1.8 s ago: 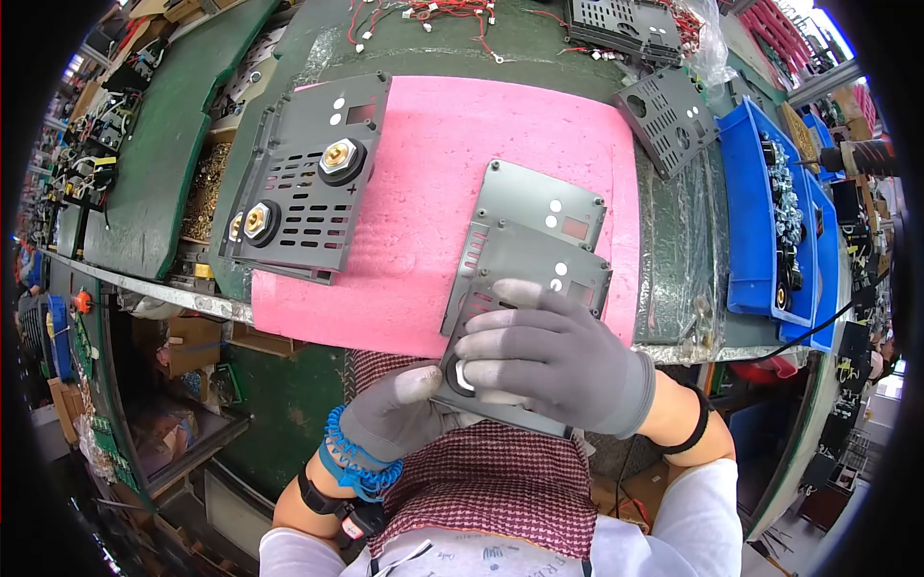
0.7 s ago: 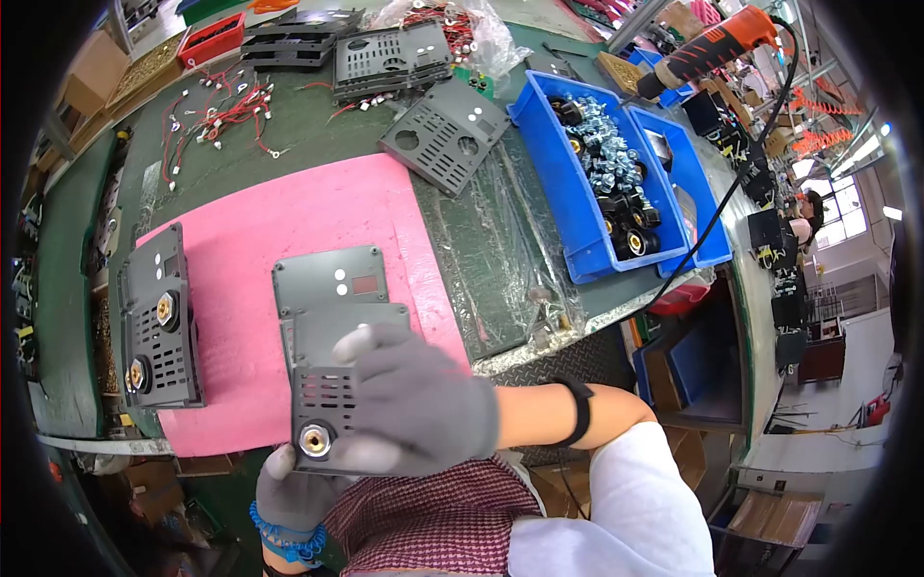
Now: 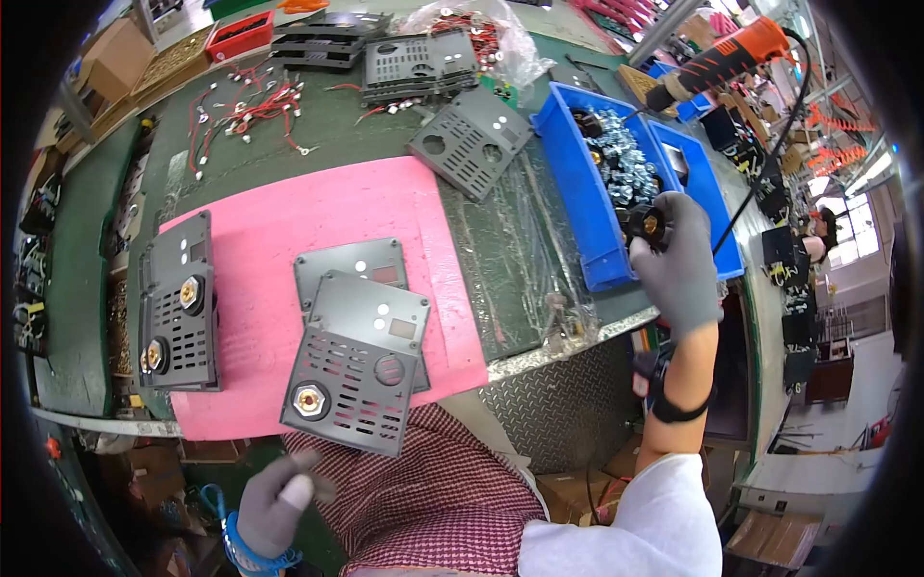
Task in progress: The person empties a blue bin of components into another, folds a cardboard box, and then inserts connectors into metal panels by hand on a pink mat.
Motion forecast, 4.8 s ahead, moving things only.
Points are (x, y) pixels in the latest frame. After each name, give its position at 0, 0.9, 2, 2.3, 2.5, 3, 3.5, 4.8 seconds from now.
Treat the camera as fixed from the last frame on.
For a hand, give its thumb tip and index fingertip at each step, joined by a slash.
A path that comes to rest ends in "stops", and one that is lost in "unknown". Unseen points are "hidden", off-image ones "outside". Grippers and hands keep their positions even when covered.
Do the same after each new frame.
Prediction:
gray slotted metal panel: (358, 362) (358, 362) (358, 362) (358, 362) (344, 367) (335, 406) (333, 424) (337, 403)
black and brass connector: (308, 400) (308, 400) (308, 400) (308, 400) (297, 399) (283, 435) (281, 446) (288, 420)
silver hex nut with black collar: (308, 400) (308, 400) (308, 400) (308, 400) (297, 399) (283, 435) (281, 446) (288, 420)
black and brass connector: (650, 224) (317, 426) (319, 449) (316, 463) (296, 460) (269, 466) (366, 440) (369, 416)
silver hex nut with black collar: hidden (336, 430) (369, 460) (372, 305) (366, 316) (360, 368) (355, 383) (348, 422)
left hand: (283, 472)/(305, 444) (302, 446)/(323, 407) (278, 457)/(321, 429) (344, 478)/(302, 471) (325, 475)/(272, 456) (268, 481)/(261, 461) (391, 473)/(364, 406) (318, 403)/(356, 389)
right hand: (646, 234)/(664, 198) (360, 462)/(312, 449) (369, 500)/(354, 473) (379, 331)/(381, 310) (376, 338)/(378, 319) (368, 387)/(366, 365) (371, 406)/(361, 383) (379, 439)/(350, 419)

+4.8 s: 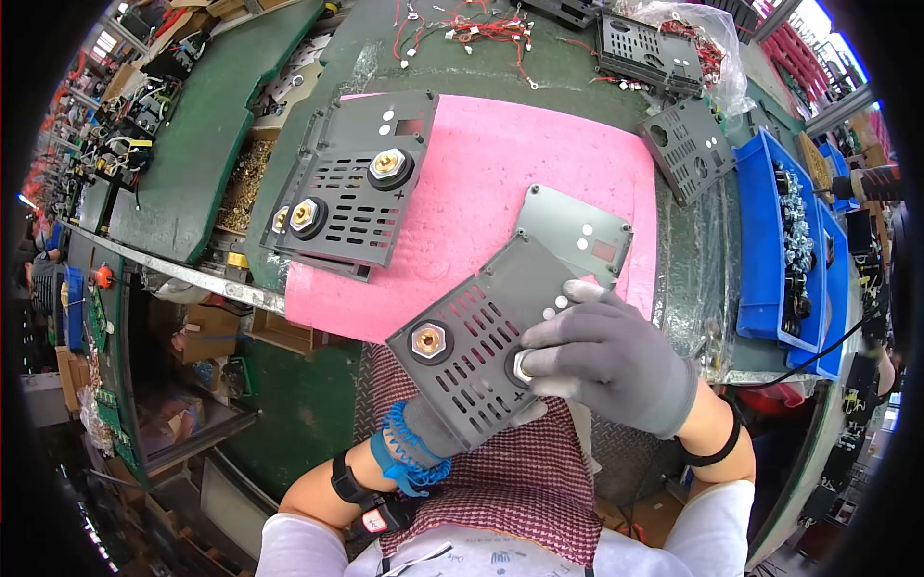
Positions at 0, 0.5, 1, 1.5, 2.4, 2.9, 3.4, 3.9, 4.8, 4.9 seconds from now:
gray slotted metal panel: (484, 342) (494, 331) (495, 328) (497, 326) (500, 327) (509, 325) (439, 370) (312, 163) (317, 123) (317, 123)
black and brass connector: (429, 340) (433, 326) (434, 326) (434, 324) (439, 314) (454, 302) (323, 303) (254, 215) (279, 151) (279, 151)
silver hex nut with black collar: (429, 340) (434, 326) (434, 327) (435, 325) (441, 313) (458, 301) hidden hidden hidden hidden
black and brass connector: (524, 368) (524, 355) (525, 358) (523, 351) (532, 355) (529, 364) (406, 436) (325, 151) (325, 114) (325, 114)
black and brass connector: hidden hidden hidden hidden hidden hidden hidden (796, 302) (538, 366) (521, 376)
silver hex nut with black collar: hidden hidden hidden hidden hidden hidden hidden hidden (555, 369) (537, 375)
left hand: (474, 336)/(522, 336) (498, 338)/(531, 337) (506, 388)/(527, 343) (500, 349)/(527, 337) (491, 343)/(524, 344) (437, 327)/(516, 339) (324, 397)/(404, 369) (281, 236)/(344, 206) (536, 408)/(526, 363) (537, 431)/(517, 373)
right hand: (546, 396)/(532, 365) (539, 386)/(536, 360) (545, 383)/(531, 361) (536, 381)/(534, 356) (599, 337)/(582, 350) (547, 391)/(523, 349) (817, 296)/(820, 282) (793, 319)/(794, 297) (559, 378)/(543, 336) (541, 393)/(539, 348)

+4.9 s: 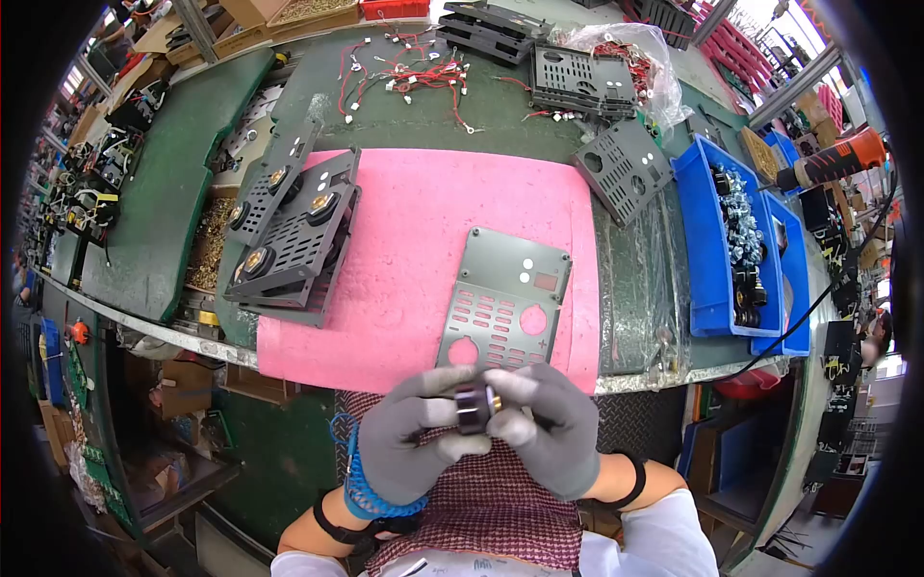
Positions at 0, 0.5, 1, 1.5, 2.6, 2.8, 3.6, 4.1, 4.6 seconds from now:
gray slotted metal panel: (505, 301) (505, 301) (505, 301) (486, 369) (486, 365) (493, 363) (503, 360) (491, 338) (483, 323)
black and brass connector: (474, 407) (448, 431) (446, 415) (450, 414) (442, 408) (447, 408) (461, 404) (444, 378) (438, 358)
silver hex nut with black collar: (488, 404) (449, 435) (453, 418) (479, 328) (442, 407) (448, 407) (461, 404) (444, 378) (438, 358)
left hand: (494, 453)/(470, 404) (403, 423)/(462, 420) (406, 401)/(469, 399) (414, 410)/(461, 397) (410, 404)/(465, 395) (418, 406)/(466, 392) (427, 399)/(475, 385) (391, 415)/(440, 390) (403, 422)/(427, 385)
right hand: (494, 420)/(487, 381) (535, 338)/(533, 311) (452, 442)/(455, 420) (479, 350)/(484, 332) (467, 434)/(454, 409) (465, 426)/(457, 404) (480, 423)/(497, 402) (756, 275)/(762, 255) (725, 304)/(727, 280)

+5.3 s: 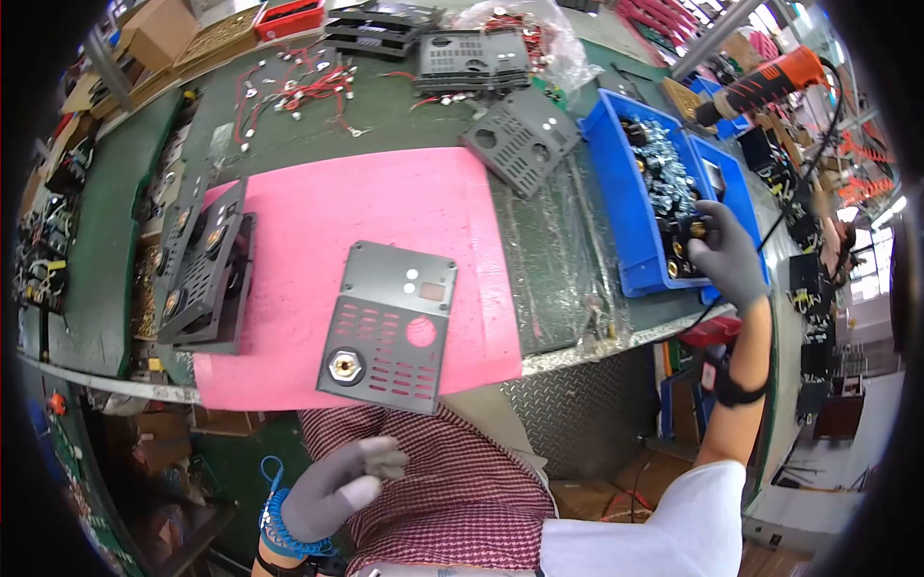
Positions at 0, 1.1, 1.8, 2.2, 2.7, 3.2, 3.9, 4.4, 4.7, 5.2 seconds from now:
gray slotted metal panel: (390, 325) (390, 325) (390, 325) (389, 325) (370, 405) (375, 403) (377, 395) (379, 390) stops
black and brass connector: (345, 366) (345, 366) (345, 366) (353, 364) (327, 436) (328, 432) (320, 414) (323, 411) stops
silver hex nut with black collar: (345, 366) (345, 366) (345, 366) (353, 364) (327, 436) (328, 432) (320, 414) (323, 411) stops
black and brass connector: (697, 229) (384, 423) (364, 430) (374, 447) (402, 424) (404, 417) (402, 411) (408, 410) (405, 401) (405, 402)
silver hex nut with black collar: hidden (395, 429) (368, 429) (413, 268) (396, 368) (388, 381) (391, 410) (396, 409) (390, 401) (390, 401)
left hand: (373, 485)/(386, 440) (365, 416)/(393, 407) (318, 430)/(393, 400) (340, 445)/(378, 435) (386, 414)/(384, 373) (372, 411)/(390, 381) (408, 434)/(398, 392) (429, 443)/(412, 386) (424, 442)/(402, 378) (419, 436)/(401, 375)
right hand: (694, 243)/(696, 210) (397, 494)/(361, 497) (389, 467)/(365, 431) (417, 294)/(422, 271) (401, 391)/(402, 369) (400, 411)/(399, 386) (419, 428)/(395, 414) (420, 441)/(397, 411) (418, 429)/(394, 397) (420, 421)/(392, 402)

